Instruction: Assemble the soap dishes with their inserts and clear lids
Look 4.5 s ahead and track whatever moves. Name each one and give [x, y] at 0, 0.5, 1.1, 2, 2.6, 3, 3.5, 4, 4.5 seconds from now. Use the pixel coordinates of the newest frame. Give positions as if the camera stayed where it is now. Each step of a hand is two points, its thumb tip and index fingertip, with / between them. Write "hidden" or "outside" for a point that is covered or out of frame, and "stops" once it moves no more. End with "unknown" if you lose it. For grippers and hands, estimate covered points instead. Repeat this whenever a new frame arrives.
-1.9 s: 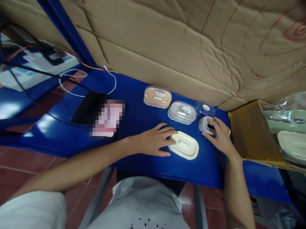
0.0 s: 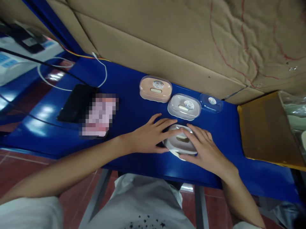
light grey soap dish insert: [181, 139] [179, 138] [177, 133] stops
clear lid with sticker: [211, 102] [211, 102] [211, 102] [211, 102] [211, 102] [210, 105] [209, 112] [213, 113] [183, 129]
left hand: [168, 148]/[183, 132] [166, 146]/[181, 132] [166, 141]/[177, 128] [166, 141]/[176, 129] [166, 141]/[175, 129] [166, 141]/[175, 129] [166, 140]/[175, 129] [166, 140]/[175, 129] [167, 142]/[176, 121]
right hand: [181, 154]/[181, 130] [183, 152]/[179, 133] [181, 147]/[176, 129] [180, 148]/[176, 129] [200, 122]/[206, 108] [204, 120]/[210, 107] [203, 125]/[210, 109] [205, 121]/[218, 106] [187, 143]/[192, 119]

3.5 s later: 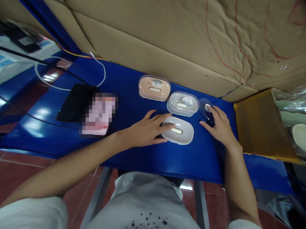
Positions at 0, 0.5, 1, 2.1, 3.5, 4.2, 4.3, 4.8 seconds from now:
clear lid with sticker: [207, 110] [211, 111] [183, 125] [179, 128] stops
left hand: [166, 138]/[175, 127] [166, 138]/[175, 127] [167, 139]/[175, 119] [168, 140]/[176, 117] [169, 140]/[178, 117] stops
right hand: [201, 122]/[208, 107] [204, 119]/[216, 104] [187, 140]/[191, 116] [179, 144]/[180, 123] stops

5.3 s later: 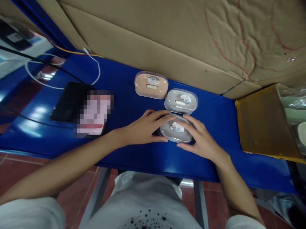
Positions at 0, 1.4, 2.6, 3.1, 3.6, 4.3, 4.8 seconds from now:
peach soap dish insert: [151, 86] [151, 86] [152, 102] [148, 101] [148, 101] [150, 100] [150, 99]
light grey soap dish insert: [175, 130] [221, 112] stops
clear lid with sticker: [152, 82] [152, 82] [152, 99] [162, 130] [157, 130] stops
clear lid with sticker: [176, 128] [222, 109] stops
left hand: [168, 140]/[177, 118] [154, 109]/[153, 88] [156, 111]/[151, 90] [162, 143]/[169, 118] [156, 141]/[163, 119] [153, 111]/[155, 99] [151, 108]/[156, 102]
right hand: [179, 143]/[177, 123] [187, 125]/[183, 114] [181, 128]/[177, 119] [182, 128]/[177, 120] [181, 129]/[176, 121] [172, 141]/[166, 130] [169, 145]/[162, 133]

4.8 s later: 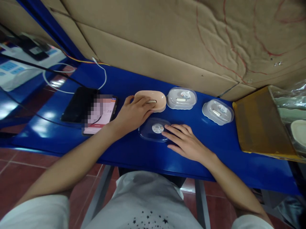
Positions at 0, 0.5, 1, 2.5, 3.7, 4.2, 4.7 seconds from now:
peach soap dish insert: [151, 102] [153, 105] [153, 105] [154, 103] [153, 143] [146, 111] [146, 111]
clear lid with sticker: [155, 130] [155, 130] [155, 130] [155, 130] [160, 120] [163, 97] [163, 97]
cream soap dish base: hidden hidden hidden hidden [150, 99] [153, 94] [156, 92]
left hand: [152, 110]/[156, 105] [155, 113]/[156, 108] [155, 113]/[158, 107] [156, 113]/[151, 105] [149, 154]/[153, 141] [162, 112]/[163, 97] [162, 100]/[163, 84]
right hand: [169, 145]/[162, 133] [170, 143]/[163, 131] [170, 143]/[164, 132] [171, 142]/[164, 132] [174, 135]/[167, 121] [178, 132]/[172, 120] [176, 136]/[170, 127]

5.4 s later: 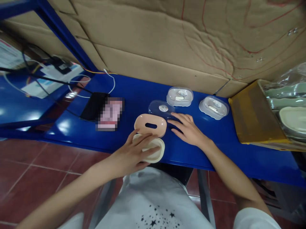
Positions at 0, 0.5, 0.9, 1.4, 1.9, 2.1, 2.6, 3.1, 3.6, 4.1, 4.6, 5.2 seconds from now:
light grey soap dish insert: [180, 98] [180, 98] [187, 99] [189, 115] [187, 121] [187, 121] [184, 119] [186, 113] [181, 110] [181, 110] [180, 114] [179, 114]
clear lid with sticker: [181, 95] [181, 95] [188, 96] [191, 98] [187, 98] [187, 98] stops
cream soap dish base: [150, 148] [148, 131] [150, 130] [145, 129] stops
cream soap dish base: hidden hidden hidden hidden hidden hidden hidden [179, 125] [184, 134] [183, 135] [179, 142] [180, 142]
left hand: [146, 159]/[160, 150] [147, 140]/[158, 131] [148, 140]/[158, 135] [178, 136]/[188, 126] [181, 133]/[188, 128] [181, 129]/[182, 128] [180, 125]/[180, 126] [185, 135]/[189, 132] [184, 146]/[185, 145] [184, 145]/[186, 142] [181, 155]/[184, 147] [181, 154]/[184, 146]
right hand: [173, 130]/[167, 122] [183, 106]/[182, 93] [185, 105]/[188, 92] [189, 105]/[189, 96] [184, 107]/[186, 92] [185, 112]/[183, 102] [185, 130]/[181, 119] [188, 124]/[185, 115] [184, 121]/[183, 113] [184, 121]/[180, 114] [184, 121]/[180, 116] [191, 104]/[188, 102]

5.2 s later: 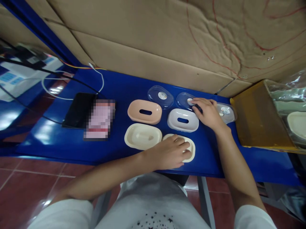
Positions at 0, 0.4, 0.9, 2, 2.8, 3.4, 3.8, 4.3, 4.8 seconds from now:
light grey soap dish insert: [225, 114] [225, 114] [216, 127] [215, 136] [218, 147] [213, 128] [211, 129] [214, 129] [214, 129]
clear lid with sticker: [225, 111] [225, 111] [216, 124] [216, 113] stops
cream soap dish base: hidden hidden hidden hidden [213, 156] [213, 156] [213, 156] [207, 153] [212, 148]
cream soap dish base: [181, 148] [181, 144] [181, 144] [181, 142] stops
left hand: [183, 161]/[185, 153] [183, 156]/[185, 150] [183, 157]/[186, 150] [182, 155]/[186, 148] [183, 154]/[186, 148] [183, 153]/[186, 147] [183, 154]/[187, 147] [183, 152]/[186, 146] [184, 155]/[187, 148]
right hand: [193, 106]/[189, 103] [210, 111]/[210, 100] [210, 132]/[215, 114] [217, 142]/[217, 132] [219, 158]/[216, 147] [214, 136]/[211, 128] [213, 141]/[212, 127] [204, 150]/[204, 137] [207, 139]/[205, 128]

